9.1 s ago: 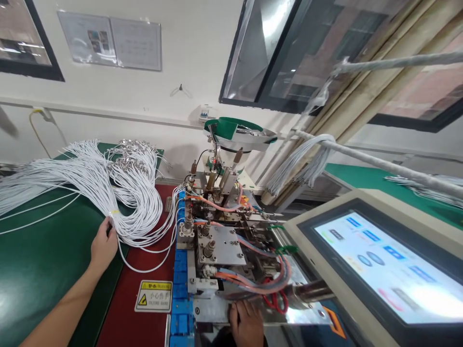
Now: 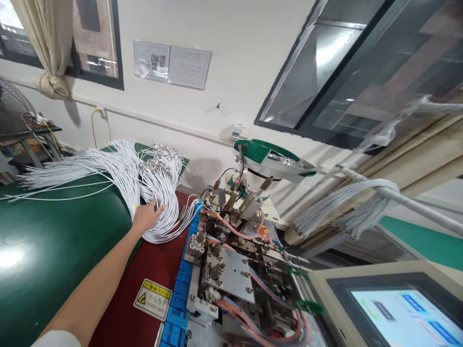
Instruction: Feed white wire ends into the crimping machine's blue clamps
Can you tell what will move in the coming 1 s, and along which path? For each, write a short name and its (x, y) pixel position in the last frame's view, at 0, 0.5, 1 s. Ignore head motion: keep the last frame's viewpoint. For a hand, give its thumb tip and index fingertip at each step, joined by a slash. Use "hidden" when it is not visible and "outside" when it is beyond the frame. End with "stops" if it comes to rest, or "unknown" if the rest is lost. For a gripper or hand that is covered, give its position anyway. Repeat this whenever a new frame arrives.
left hand: (164, 206)/(157, 205) (161, 207)/(156, 203) (105, 246)/(104, 244)

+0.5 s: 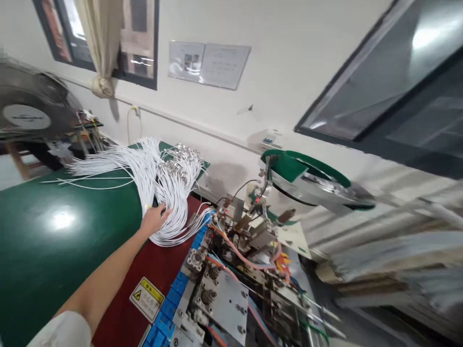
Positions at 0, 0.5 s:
left hand: (169, 211)/(166, 205) (115, 238)/(116, 235)

